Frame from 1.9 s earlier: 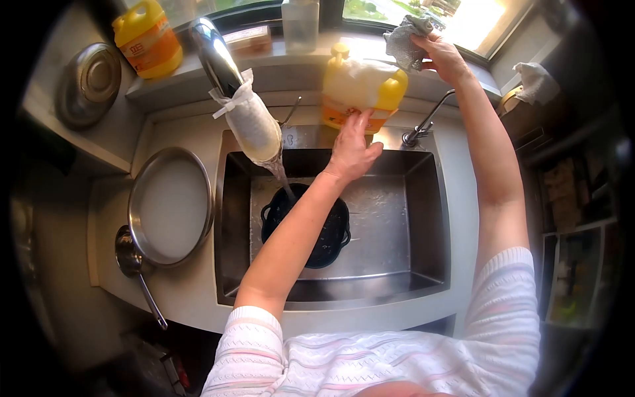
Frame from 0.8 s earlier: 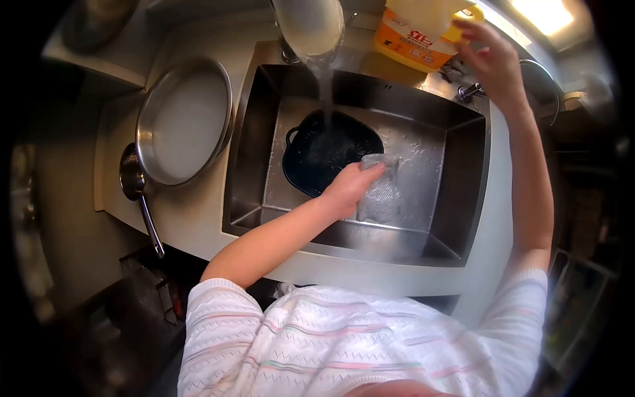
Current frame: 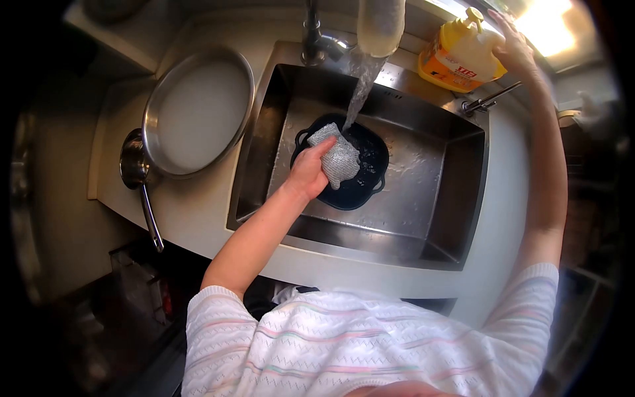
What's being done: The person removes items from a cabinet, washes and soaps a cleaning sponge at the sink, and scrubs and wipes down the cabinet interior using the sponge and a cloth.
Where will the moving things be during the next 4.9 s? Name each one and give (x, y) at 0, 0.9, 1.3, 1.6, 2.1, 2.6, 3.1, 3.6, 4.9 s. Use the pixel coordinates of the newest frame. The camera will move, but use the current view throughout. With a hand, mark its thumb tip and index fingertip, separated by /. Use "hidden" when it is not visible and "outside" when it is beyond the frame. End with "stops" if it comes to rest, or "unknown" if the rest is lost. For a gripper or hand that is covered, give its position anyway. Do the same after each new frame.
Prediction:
silver mesh scrubbing sponge: (336, 157) (344, 157) (342, 157) (340, 153) (372, 153) (436, 169) (462, 129) (501, 204) (369, 156)
yellow dish soap pump bottle: (462, 56) (457, 59) (462, 56) (462, 56) (464, 69) (463, 132) (496, 103) (535, 214) (535, 224)
left hand: (331, 139)/(342, 136) (337, 141)/(346, 140) (335, 140)/(345, 138) (333, 137)/(344, 134) (364, 135)/(376, 132) (437, 133)/(451, 134) (458, 98)/(473, 102) (518, 199)/(516, 182) (362, 164)/(378, 154)
right hand: (492, 40)/(487, 13) (485, 45)/(485, 26) (418, 58)/(415, 43) (365, 42)/(359, 24) (480, 64)/(472, 29) (484, 148)/(482, 135) (512, 128)/(521, 107) (551, 214)/(556, 196) (508, 254)/(513, 239)

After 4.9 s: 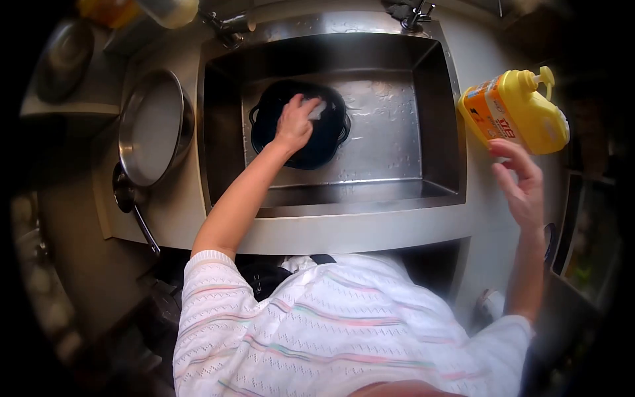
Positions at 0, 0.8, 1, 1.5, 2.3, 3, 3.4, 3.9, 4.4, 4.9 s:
silver mesh scrubbing sponge: (314, 107) (348, 121) (437, 119) (532, 121) (411, 131) (414, 322) (361, 396) outside outside outside
yellow dish soap pump bottle: (513, 114) (513, 114) (513, 114) (527, 142) (513, 120) (513, 120) (513, 120) hidden hidden hidden
left hand: (309, 118)/(322, 102) (341, 94)/(355, 96) (425, 72)/(456, 91) (524, 71)/(550, 93) (403, 103)/(425, 106) (425, 315)/(429, 322) (374, 396)/outside outside outside outside
right hand: (499, 166)/(498, 145) (444, 82)/(441, 69) (572, 49)/(556, 30) (523, 42)/(512, 53) (428, 130)/(426, 127) (422, 323)/(425, 319) outside/(363, 394) outside outside outside/(354, 396)

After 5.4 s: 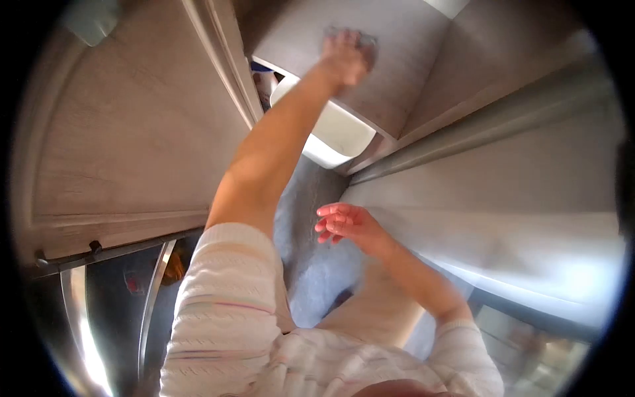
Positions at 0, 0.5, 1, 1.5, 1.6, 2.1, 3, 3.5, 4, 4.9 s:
silver mesh scrubbing sponge: (354, 45) (329, 33) (339, 52) (381, 53) (382, 64) (375, 57) (388, 66) (321, 33) (405, 74) (379, 75)
left hand: (373, 73)/(375, 53) (359, 60)/(356, 45) (350, 77)/(357, 62) (368, 78)/(386, 62) (361, 88)/(381, 73) (387, 91)/(393, 82) (393, 85)/(407, 80) (352, 66)/(361, 64) (402, 109)/(410, 109) (366, 88)/(375, 81)
right hand: (329, 225)/(320, 215) (320, 224)/(314, 218) (337, 101)/(334, 85) (365, 80)/(383, 64) (357, 98)/(378, 75) (349, 132)/(368, 100) (348, 148)/(369, 112) (344, 144)/(365, 109) (343, 145)/(364, 116) (349, 144)/(371, 113)

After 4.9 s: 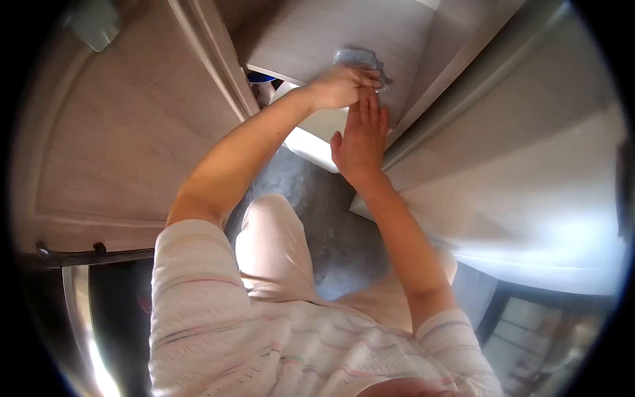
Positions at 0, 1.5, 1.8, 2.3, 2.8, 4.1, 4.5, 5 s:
silver mesh scrubbing sponge: (361, 66) (342, 50) (385, 35) (313, 11) (329, 1) (308, 17) (295, 25) (295, 30)
left hand: (351, 78)/(360, 73) (306, 51)/(305, 34) (292, 51)/(285, 36) (291, 50)/(273, 33) (296, 51)/(278, 40) stops
right hand: (341, 129)/(357, 97) (316, 48)/(328, 38) (364, 34)/(379, 27) (302, 13)/(304, 14) (321, 10)/(318, 6) (286, 15)/(287, 13) (286, 12)/(284, 10) (293, 12)/(295, 14)

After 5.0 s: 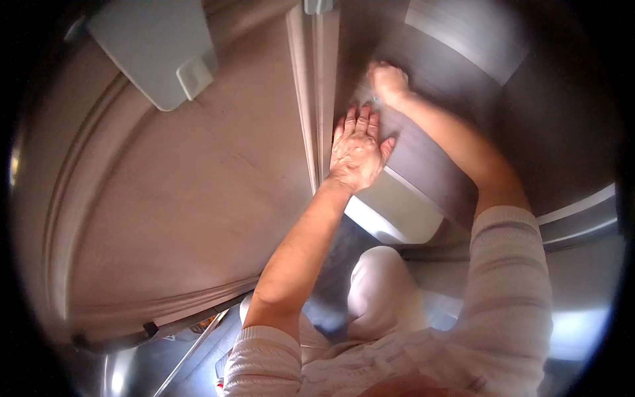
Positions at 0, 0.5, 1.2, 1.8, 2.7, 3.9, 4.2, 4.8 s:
silver mesh scrubbing sponge: (378, 91) (357, 101) (384, 84) (407, 72) (388, 77) (463, 95) (391, 60) (408, 71)
left hand: (391, 139)/(373, 111) (392, 139)/(375, 112) (389, 139)/(374, 112) (394, 162)/(370, 124) (382, 165)/(369, 126) unknown
right hand: (381, 71)/(381, 72) (351, 77)/(353, 76) (341, 76)/(340, 71) (399, 66)/(396, 68) (374, 78)/(371, 75) (442, 86)/(450, 86) (389, 68)/(393, 61) (407, 79)/(417, 75)

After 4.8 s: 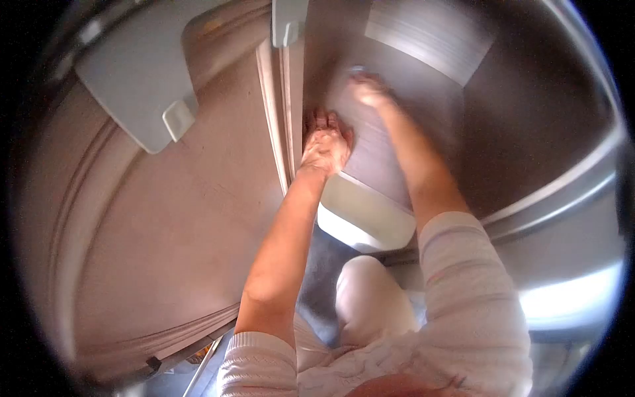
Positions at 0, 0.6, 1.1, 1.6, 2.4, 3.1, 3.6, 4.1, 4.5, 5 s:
silver mesh scrubbing sponge: (360, 74) (416, 166) (453, 164) (417, 101) (447, 89) hidden hidden hidden (447, 65) hidden
left hand: (347, 131)/(326, 114) (339, 131)/(334, 118) (348, 132)/(335, 116) (347, 129)/(335, 116) (353, 137)/(342, 112) unknown
right hand: (360, 83)/(370, 77) (386, 163)/(412, 151) (424, 152)/(450, 149) (394, 105)/(410, 97) (432, 87)/(439, 90) unknown

